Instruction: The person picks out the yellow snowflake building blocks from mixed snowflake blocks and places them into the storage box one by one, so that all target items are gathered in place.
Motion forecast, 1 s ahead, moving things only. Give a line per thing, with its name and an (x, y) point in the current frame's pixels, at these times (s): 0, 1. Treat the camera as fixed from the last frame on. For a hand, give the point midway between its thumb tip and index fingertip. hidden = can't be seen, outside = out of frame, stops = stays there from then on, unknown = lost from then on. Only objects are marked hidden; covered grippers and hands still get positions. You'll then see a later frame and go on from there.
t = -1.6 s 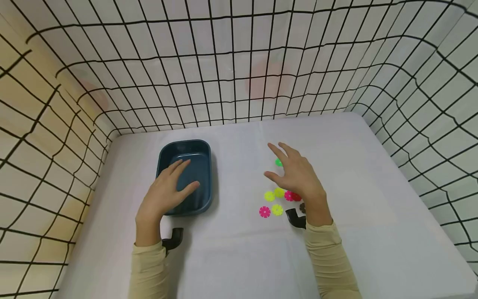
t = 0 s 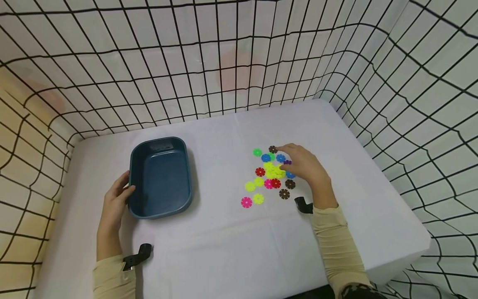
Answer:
right hand: (282, 159) (284, 170)

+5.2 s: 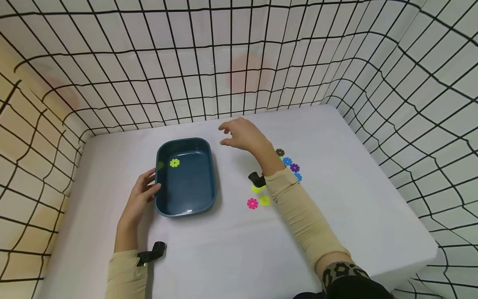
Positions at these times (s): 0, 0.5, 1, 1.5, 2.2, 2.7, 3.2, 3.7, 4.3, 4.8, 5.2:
yellow snowflake block: hidden hidden (286, 175) (286, 175) (284, 172) (283, 168) (255, 152) (212, 143) (183, 151) (177, 157) (175, 162)
right hand: (223, 137) (253, 142) (277, 152) (282, 167) (286, 169) (284, 167) (256, 151) (214, 141) (184, 149) (177, 155) (174, 160)

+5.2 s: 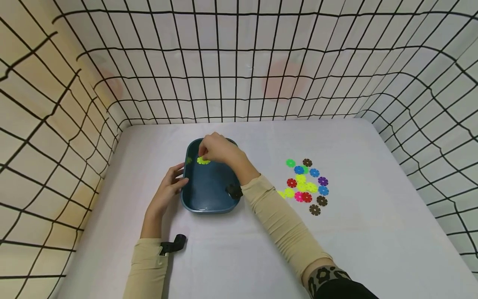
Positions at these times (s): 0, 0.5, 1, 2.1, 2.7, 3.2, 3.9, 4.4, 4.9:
yellow snowflake block: (205, 160) (201, 165) (203, 170) stops
right hand: (205, 157) (201, 165) (204, 168) (203, 163) (207, 156) (220, 152) (264, 155) (292, 162) (309, 170)

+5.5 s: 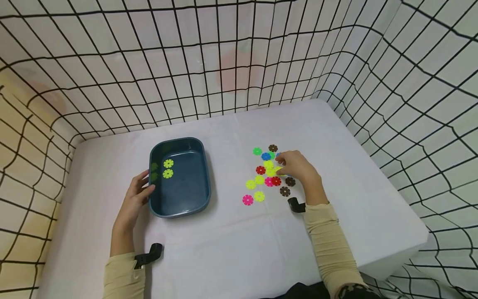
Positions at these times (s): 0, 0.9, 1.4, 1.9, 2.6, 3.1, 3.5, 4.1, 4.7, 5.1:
yellow snowflake block: (276, 170) (276, 169) (276, 166) (265, 158) (241, 147) (226, 144) (201, 144) (164, 150) (160, 171) (163, 180)
right hand: (279, 167) (279, 169) (280, 167) (268, 157) (247, 145) (232, 140) (207, 140) (171, 146) (167, 167) (169, 177)

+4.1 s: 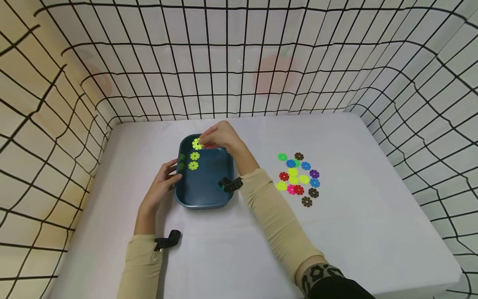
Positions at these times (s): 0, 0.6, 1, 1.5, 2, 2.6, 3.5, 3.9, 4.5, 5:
yellow snowflake block: (198, 144) (190, 163) (191, 173) stops
right hand: (204, 141) (196, 160) (197, 170) (199, 172) (196, 161) (205, 151) (267, 146) (285, 149) (299, 154) (299, 162)

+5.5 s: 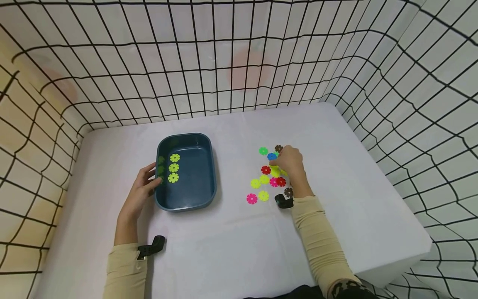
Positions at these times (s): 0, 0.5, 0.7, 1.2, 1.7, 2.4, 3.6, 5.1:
yellow snowflake block: (275, 167) (274, 166) (274, 166) (274, 166) (275, 163) (265, 157) (200, 145) (171, 174)
right hand: (277, 164) (276, 164) (277, 164) (277, 164) (279, 160) (271, 155) (207, 142) (176, 169)

